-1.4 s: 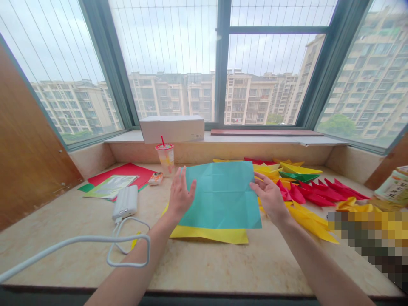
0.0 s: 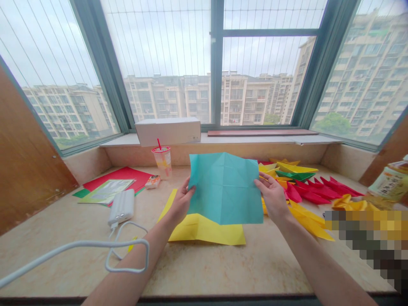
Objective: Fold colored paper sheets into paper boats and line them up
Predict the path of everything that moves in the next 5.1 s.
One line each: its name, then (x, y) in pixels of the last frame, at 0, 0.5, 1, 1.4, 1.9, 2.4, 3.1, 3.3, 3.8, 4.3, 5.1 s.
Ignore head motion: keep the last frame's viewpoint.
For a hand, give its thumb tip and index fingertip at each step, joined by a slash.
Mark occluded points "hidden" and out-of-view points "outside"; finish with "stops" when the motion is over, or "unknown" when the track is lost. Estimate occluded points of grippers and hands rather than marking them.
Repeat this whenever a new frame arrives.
left hand: (197, 186)/(196, 174) (194, 184)/(192, 173) (196, 183)/(195, 179) (198, 184)/(199, 181) (198, 185)/(200, 181) (200, 186)/(202, 184) stops
right hand: (254, 179)/(257, 173) (248, 183)/(244, 182) (255, 179)/(252, 178) (256, 179)/(255, 183) (256, 180)/(255, 183) (253, 181)/(252, 183) (255, 182)/(255, 184) (254, 182)/(254, 184) stops

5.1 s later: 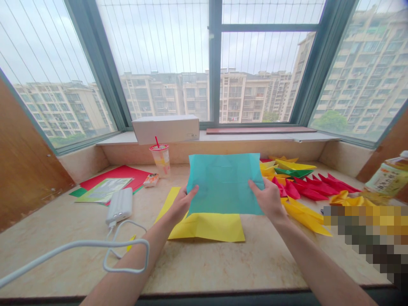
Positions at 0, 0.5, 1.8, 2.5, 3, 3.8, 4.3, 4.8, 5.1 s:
turquoise paper sheet: (225, 184) (225, 179) (207, 169) (227, 183) (222, 192) (224, 203) (222, 199) (223, 204) (221, 207)
left hand: (200, 187)/(204, 182) (198, 187)/(204, 182) (188, 179)/(193, 174) (176, 178)/(200, 179) (200, 190)/(202, 180) (203, 193)/(202, 179) (205, 191)/(201, 181) (209, 196)/(210, 184) (211, 201)/(217, 188)
right hand: (250, 180)/(250, 182) (248, 181)/(249, 186) (242, 184)/(235, 187) (250, 179)/(248, 172) (245, 189)/(239, 181) (251, 190)/(243, 192) (242, 188)/(235, 186) (236, 192)/(233, 191) (233, 203)/(226, 186)

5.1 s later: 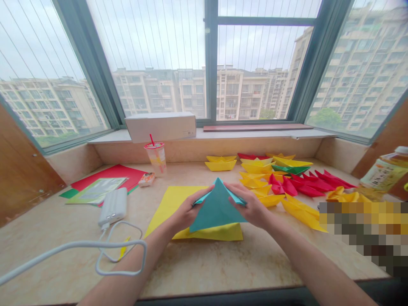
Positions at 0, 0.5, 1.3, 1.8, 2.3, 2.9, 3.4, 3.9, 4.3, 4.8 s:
turquoise paper sheet: (218, 207) (221, 205) (209, 191) (218, 187) (228, 193) (225, 192) (221, 188) (223, 191) (221, 192) (218, 183)
left hand: (208, 201)/(214, 187) (214, 216)/(222, 196) (199, 190)/(199, 185) (210, 192)/(195, 180) (208, 206)/(207, 189) (213, 199)/(212, 202) (213, 199)/(217, 192) (217, 205)/(225, 200) (219, 205)/(223, 197) (214, 201)/(211, 183)
right hand: (230, 202)/(223, 185) (227, 201)/(223, 184) (229, 192)/(231, 178) (225, 197)/(224, 191) (235, 188)/(233, 174) (233, 191)/(233, 174) (229, 194)/(235, 182) (228, 195)/(234, 194) (230, 197)/(229, 199) (219, 207)/(215, 191)

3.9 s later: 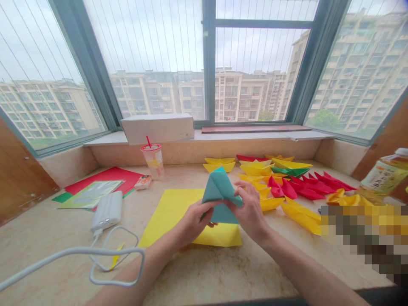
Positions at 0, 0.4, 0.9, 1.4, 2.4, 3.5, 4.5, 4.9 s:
turquoise paper sheet: (221, 195) (218, 196) (215, 187) (216, 185) (219, 199) (201, 197) (194, 192) (197, 194)
left hand: (214, 210)/(223, 204) (217, 209)/(221, 201) (211, 206)/(209, 187) (211, 213)/(211, 189) (211, 199)/(210, 209) (197, 190)/(200, 196) (189, 184)/(190, 184) (194, 187)/(196, 189)
right hand: (226, 199)/(232, 198) (228, 201)/(227, 203) (216, 211)/(213, 195) (220, 221)/(207, 197) (227, 199)/(222, 195) (217, 216)/(203, 202) (228, 196)/(225, 185) (225, 200)/(222, 189)

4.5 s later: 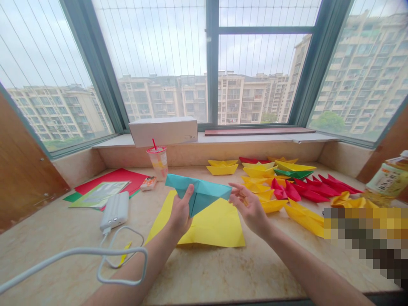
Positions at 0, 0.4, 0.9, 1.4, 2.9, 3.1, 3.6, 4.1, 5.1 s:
turquoise paper sheet: (198, 193) (202, 195) (205, 195) (205, 196) (206, 196) (206, 195) (204, 194) (205, 189) (202, 197)
left hand: (194, 185)/(195, 185) (199, 188)/(200, 190) (206, 191)/(205, 190) (205, 193)/(206, 190) (208, 199)/(208, 188) (207, 198)/(207, 184) (207, 198)/(207, 187) (196, 187)/(201, 190) (191, 185)/(185, 173)
right hand: (232, 196)/(228, 186) (229, 201)/(225, 190) (230, 198)/(228, 191) (230, 198)/(226, 188) (232, 201)/(226, 197) (234, 204)/(225, 197) (232, 207)/(224, 198) (237, 197)/(230, 193) (234, 207)/(223, 201)

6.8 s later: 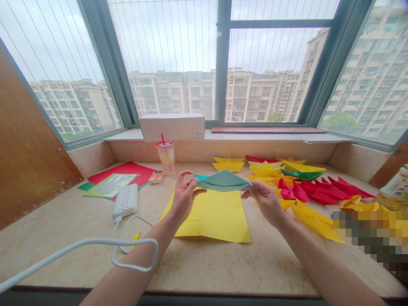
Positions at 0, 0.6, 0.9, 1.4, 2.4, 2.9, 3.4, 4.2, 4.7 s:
turquoise paper sheet: (224, 181) (226, 175) (224, 175) (224, 178) (228, 182) (223, 178) (224, 185) (233, 199) (227, 192)
left hand: (199, 179)/(192, 175) (205, 183)/(205, 182) (203, 181)/(203, 177) (203, 183)/(204, 180) (211, 192)/(213, 184) (221, 192)/(226, 185) (218, 192)/(220, 186) (229, 202)/(226, 217) (229, 205)/(223, 220)
right hand: (248, 187)/(244, 188) (249, 184)/(245, 185) (246, 185)/(242, 186) (247, 184)/(243, 178) (248, 191)/(241, 179) (235, 203)/(223, 187) (236, 192)/(237, 177) (245, 189)/(246, 204) (243, 191)/(244, 205)

